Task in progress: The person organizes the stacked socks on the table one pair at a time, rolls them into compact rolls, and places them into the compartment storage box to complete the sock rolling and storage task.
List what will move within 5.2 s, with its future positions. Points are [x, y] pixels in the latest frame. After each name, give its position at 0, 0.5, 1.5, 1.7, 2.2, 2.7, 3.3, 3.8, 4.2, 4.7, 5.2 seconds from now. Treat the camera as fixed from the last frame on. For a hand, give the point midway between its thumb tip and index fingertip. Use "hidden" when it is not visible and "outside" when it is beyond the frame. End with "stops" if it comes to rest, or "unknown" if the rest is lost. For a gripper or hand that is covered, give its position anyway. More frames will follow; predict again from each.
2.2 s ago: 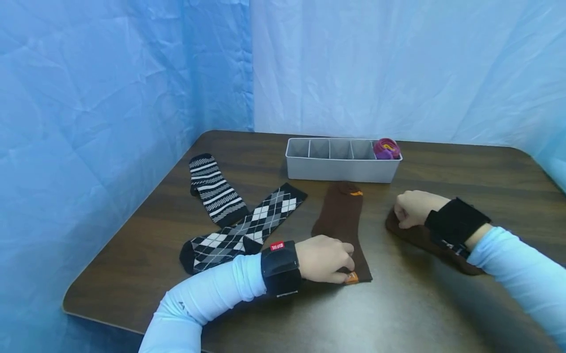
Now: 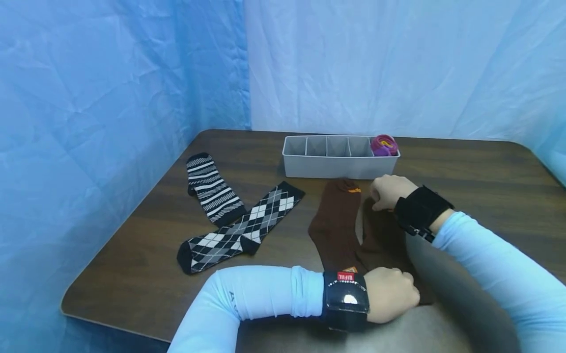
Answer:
brown sock with orange logo: [334, 227] [334, 227] hidden hidden hidden hidden hidden [332, 278] [334, 276] [334, 271] [329, 274]
brown sock with orange logo: [386, 247] [386, 262] [335, 230] [336, 230] [337, 231] [332, 227] [336, 232] [334, 231] [336, 228] [337, 226] [337, 232]
left hand: [402, 301] [391, 325] [341, 282] [341, 282] [340, 284] [328, 276] [325, 282] [322, 271] [325, 271] [321, 272] [318, 271]
right hand: [374, 207] [387, 215] [336, 189] [335, 195] [335, 196] [344, 253] [347, 292] [342, 276] [346, 270] [343, 279] [340, 274]

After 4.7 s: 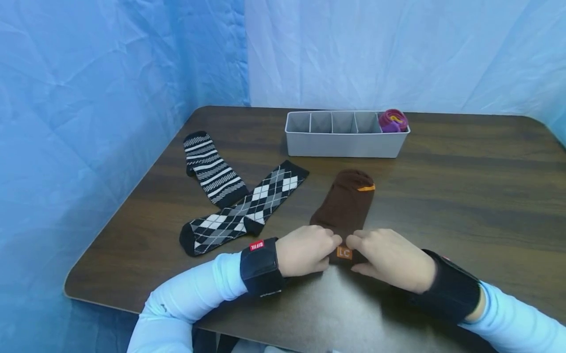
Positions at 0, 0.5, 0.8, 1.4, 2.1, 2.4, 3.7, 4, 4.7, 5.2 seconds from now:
brown sock with orange logo: [344, 255] [338, 257] [337, 257] [343, 254] [344, 253] [336, 256] [338, 250] [339, 250] [340, 245] [342, 240]
brown sock with orange logo: [345, 209] [345, 214] [344, 212] [346, 211] [347, 214] [347, 218] [339, 216] [342, 220] [346, 221] [344, 225]
left hand: [328, 255] [325, 254] [327, 244] [330, 250] [330, 249] [330, 243] [332, 245] [328, 246] [337, 234] [333, 241]
right hand: [351, 262] [348, 257] [351, 253] [354, 249] [352, 254] [360, 251] [347, 251] [347, 255] [348, 236] [351, 245]

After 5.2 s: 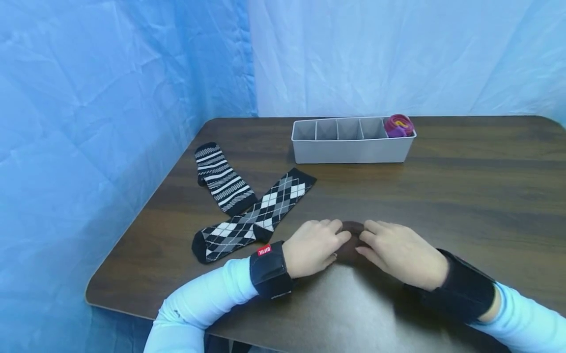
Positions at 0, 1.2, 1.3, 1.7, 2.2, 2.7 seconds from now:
brown sock with orange logo: [349, 245] [357, 229] [359, 231] [360, 224] [354, 222] [350, 213]
brown sock with orange logo: [351, 230] [357, 225] [359, 227] [360, 221] [353, 220] [350, 211]
left hand: [341, 246] [345, 227] [346, 236] [342, 225] [341, 224] [341, 212]
right hand: [359, 250] [357, 225] [358, 225] [351, 212] [350, 223] [351, 215]

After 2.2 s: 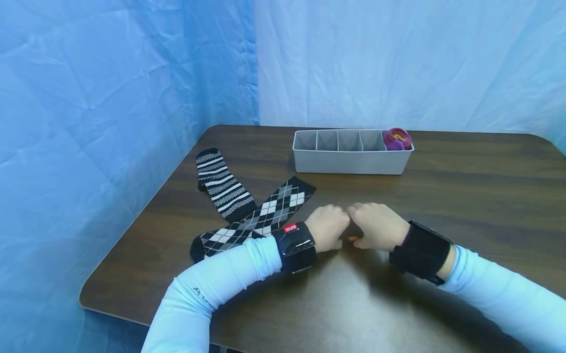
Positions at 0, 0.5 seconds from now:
left hand: [339, 233] [339, 221]

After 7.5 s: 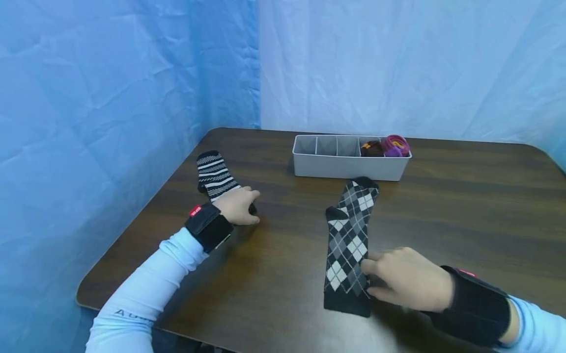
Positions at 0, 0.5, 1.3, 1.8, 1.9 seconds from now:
black and white striped sock: [219, 184] [230, 194] [281, 259] [285, 254] hidden
left hand: [262, 207] [259, 223] [300, 341] [305, 340] unknown
right hand: [363, 284] [356, 265] [289, 203] [292, 192] unknown

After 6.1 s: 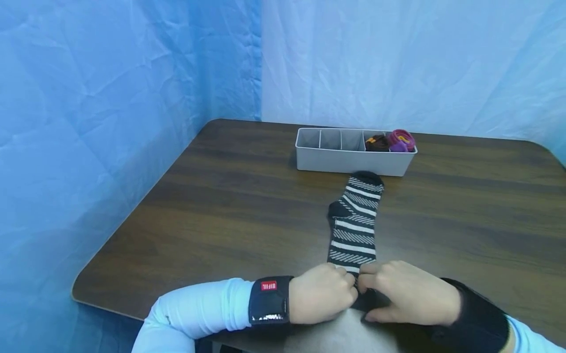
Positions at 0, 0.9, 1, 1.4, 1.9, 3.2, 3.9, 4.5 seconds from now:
black and gray argyle sock: hidden hidden hidden hidden [352, 274] [355, 260] stops
black and white striped sock: [354, 230] [354, 222] [354, 223] [354, 220] stops
left hand: [344, 295] [342, 269] [341, 269] [340, 275] [335, 272] [340, 257] [341, 249] [339, 255]
right hand: [360, 307] [357, 275] [358, 275] [358, 276] [360, 277] [362, 263] [358, 256] [358, 261]

